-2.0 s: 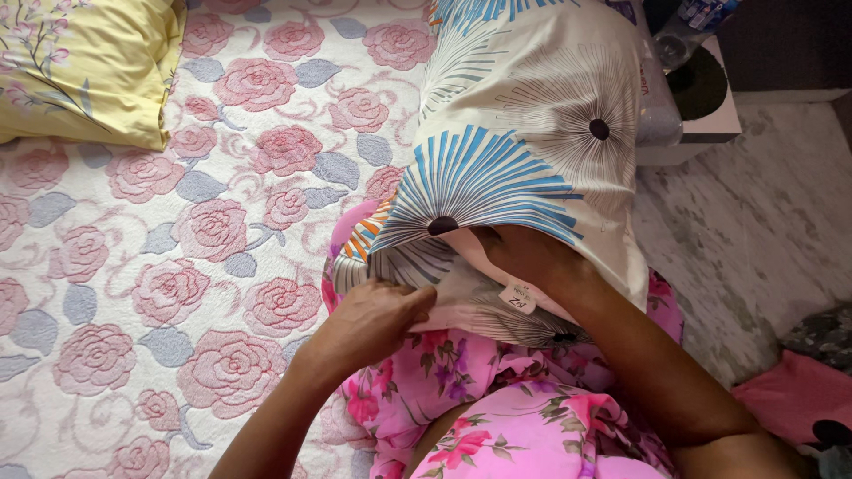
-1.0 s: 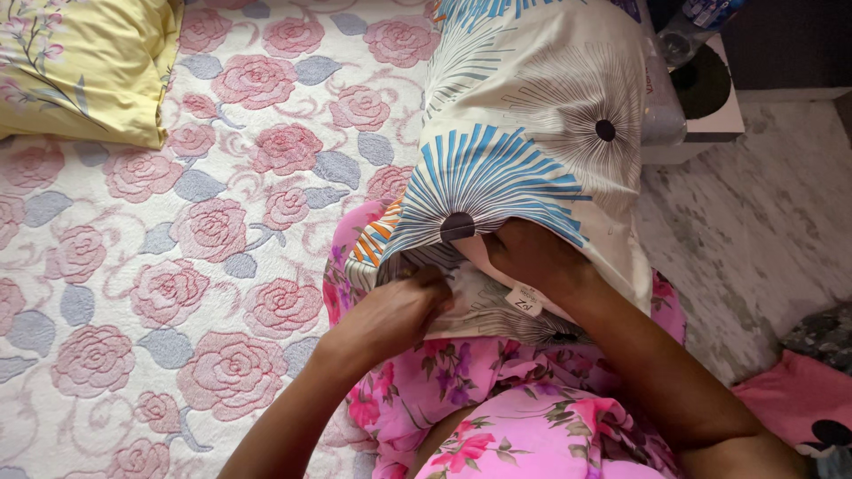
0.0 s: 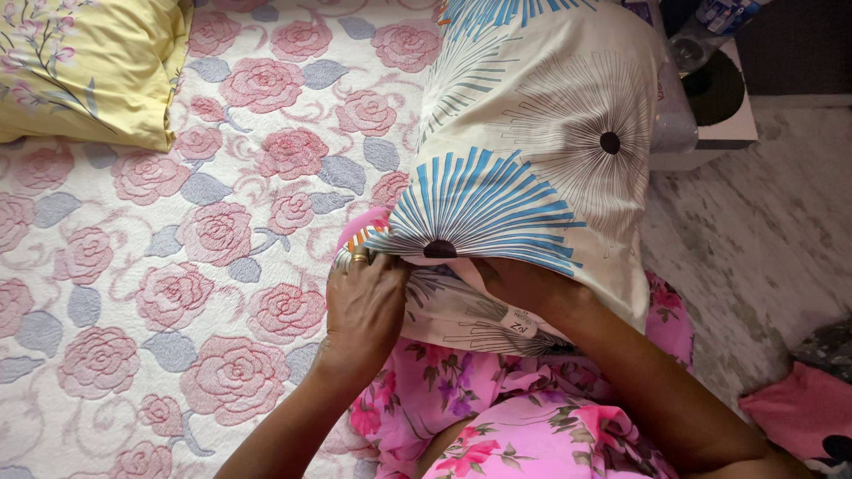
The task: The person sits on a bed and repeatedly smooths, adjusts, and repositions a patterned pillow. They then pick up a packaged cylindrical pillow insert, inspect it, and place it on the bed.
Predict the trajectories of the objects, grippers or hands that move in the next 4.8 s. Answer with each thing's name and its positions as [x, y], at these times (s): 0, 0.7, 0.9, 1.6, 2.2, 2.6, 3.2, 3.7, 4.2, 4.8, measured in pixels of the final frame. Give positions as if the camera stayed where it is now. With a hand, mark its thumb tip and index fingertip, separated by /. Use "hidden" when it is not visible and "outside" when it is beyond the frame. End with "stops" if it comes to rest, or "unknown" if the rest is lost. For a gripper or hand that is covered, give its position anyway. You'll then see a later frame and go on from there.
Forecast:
patterned pillow with blue starbursts: [539, 137] [541, 137] [542, 141] [542, 139] [553, 137] [548, 139] [551, 139] [548, 137] [558, 130] [550, 142]
left hand: [388, 283]/[394, 277] [416, 264]/[420, 253] [424, 267]/[427, 258] [454, 284]/[463, 266] [474, 251]/[475, 234] [488, 268]/[487, 253] [467, 272]/[465, 260] [458, 275]/[453, 265] [443, 278]/[426, 262] [553, 255]/[572, 228]
right hand: [466, 254]/[463, 237] [464, 290]/[437, 281] [458, 240]/[444, 225] [492, 281]/[482, 246] [498, 300]/[496, 243] [517, 309]/[506, 284] [617, 356]/[624, 352] [690, 339]/[702, 329] [694, 321]/[694, 301] [682, 270]/[679, 253]

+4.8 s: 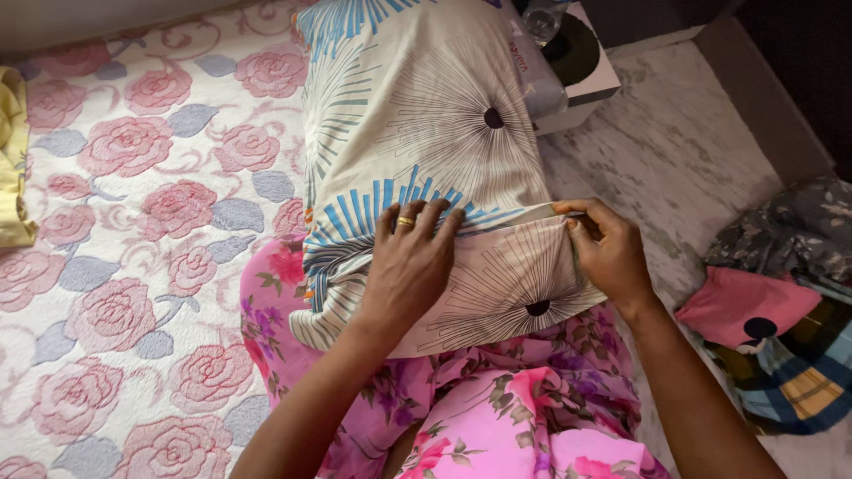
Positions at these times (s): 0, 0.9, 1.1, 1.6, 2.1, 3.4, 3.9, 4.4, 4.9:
patterned pillow with blue starbursts: [419, 133] [423, 130] [422, 133] [434, 127] [432, 129] [436, 129] [430, 123] [440, 150] [437, 154]
left hand: [446, 239]/[456, 209] [487, 216]/[490, 195] [510, 213]/[517, 194] [538, 237]/[546, 218] [534, 254]/[542, 241] [516, 254]/[532, 243] [520, 254]/[544, 236] [559, 278]/[569, 269] [558, 284]/[571, 277]
right hand: [568, 222]/[562, 208] [570, 254]/[568, 250] [577, 258]/[573, 252] [501, 297]/[510, 259] [506, 280]/[511, 264] [570, 295]/[575, 278] [664, 272]/[671, 265] [657, 291]/[670, 262] [634, 276]/[628, 265]

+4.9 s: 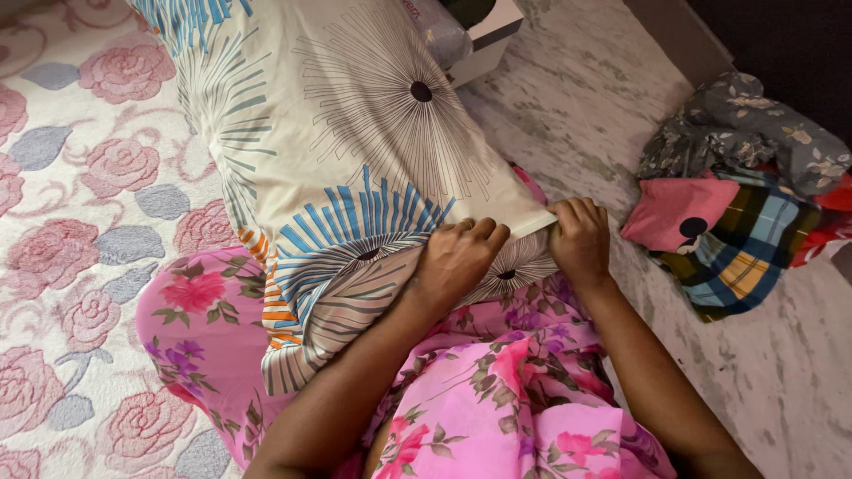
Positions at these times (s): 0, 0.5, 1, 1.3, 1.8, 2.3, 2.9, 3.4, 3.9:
patterned pillow with blue starbursts: [335, 130] [334, 131] [334, 127] [328, 125] [332, 119] [331, 115] [329, 116] [306, 118] [304, 114]
left hand: [486, 244]/[496, 234] [503, 242]/[498, 230] [495, 249]/[497, 236] [486, 247]/[489, 241] [418, 237]/[428, 216] [420, 258]/[426, 244] [428, 281]/[428, 271] [307, 283]/[299, 264] [273, 320]/[253, 302]
right hand: [560, 220]/[552, 211] [531, 268]/[522, 254] [505, 257]/[516, 233] [517, 265]/[526, 232] [508, 259]/[511, 226] [461, 249]/[460, 236] [431, 246]/[429, 232] [363, 278]/[357, 259] [366, 295]/[361, 281]

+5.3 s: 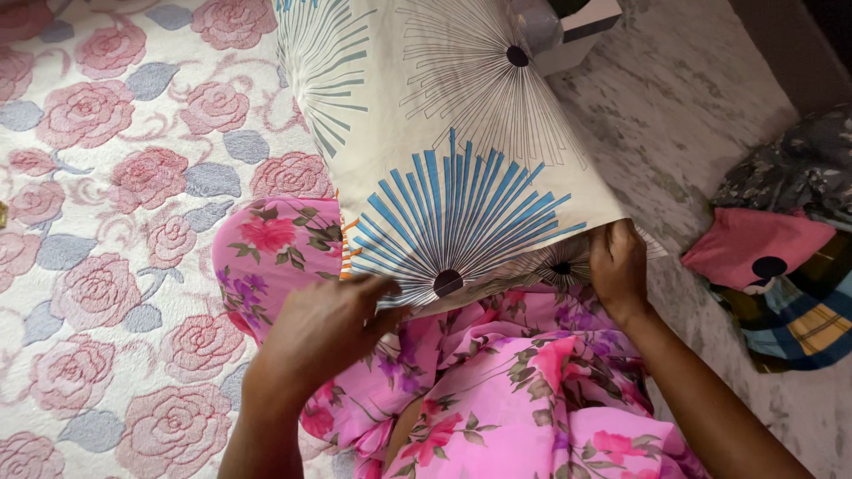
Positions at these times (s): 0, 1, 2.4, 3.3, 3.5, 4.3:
patterned pillow with blue starbursts: [426, 90] [422, 106] [438, 107] [440, 111] [434, 116] [438, 119]
left hand: [401, 316]/[393, 292] [512, 280]/[554, 240] [537, 287]/[562, 265] [518, 194]/[509, 149] [517, 198]/[506, 149] [515, 204]/[504, 155]
right hand: [596, 221]/[597, 211] [613, 222]/[611, 213] [651, 203]/[652, 182] [538, 190]/[545, 160] [561, 183]/[570, 163] [578, 147]/[592, 127]

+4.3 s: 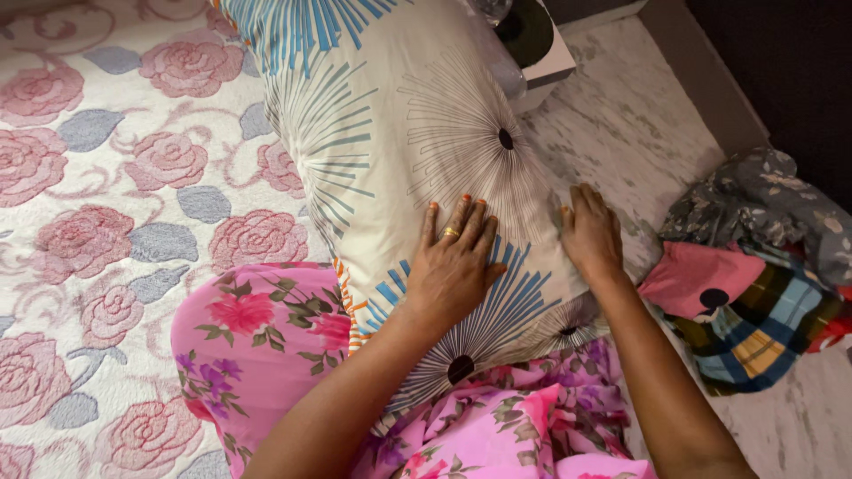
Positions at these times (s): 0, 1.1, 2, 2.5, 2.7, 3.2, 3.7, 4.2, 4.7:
left hand: [504, 269]/[491, 216] [508, 292]/[498, 241] [437, 174]/[429, 136] [445, 188]/[435, 146] [446, 190]/[436, 151] [445, 196]/[437, 157] [444, 196]/[435, 158] [444, 198]/[435, 160] [450, 200]/[441, 161]
right hand: [558, 203]/[570, 182] [500, 124]/[507, 107] [391, 365]/[373, 343] [450, 250]/[447, 208] [508, 236]/[514, 201] [523, 265]/[530, 231] [579, 250]/[581, 237] [469, 159]/[476, 127] [478, 103]/[481, 78]

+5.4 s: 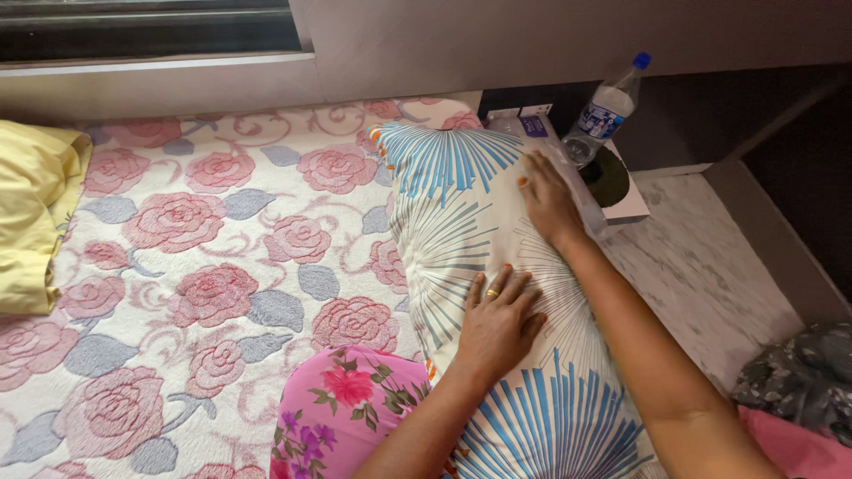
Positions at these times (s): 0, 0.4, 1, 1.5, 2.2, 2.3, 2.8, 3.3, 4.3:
patterned pillow with blue starbursts: [506, 273] [507, 279] [494, 269] [500, 264] [505, 273] [496, 272] [518, 282] [525, 289] [532, 306]
left hand: [543, 316]/[537, 291] [569, 367]/[547, 362] [570, 384]/[556, 370] [570, 381]/[550, 370] [571, 376]/[557, 364] [572, 368]/[558, 358] [588, 302]/[585, 281] [506, 229]/[468, 202] outside/[614, 461]
right hand: [522, 180]/[529, 155] [418, 245]/[404, 223] [382, 214]/[376, 204] [424, 145]/[425, 137] [565, 212]/[561, 224] [568, 224]/[567, 231] [571, 350]/[573, 320] [572, 352]/[576, 322] [617, 383]/[614, 351]

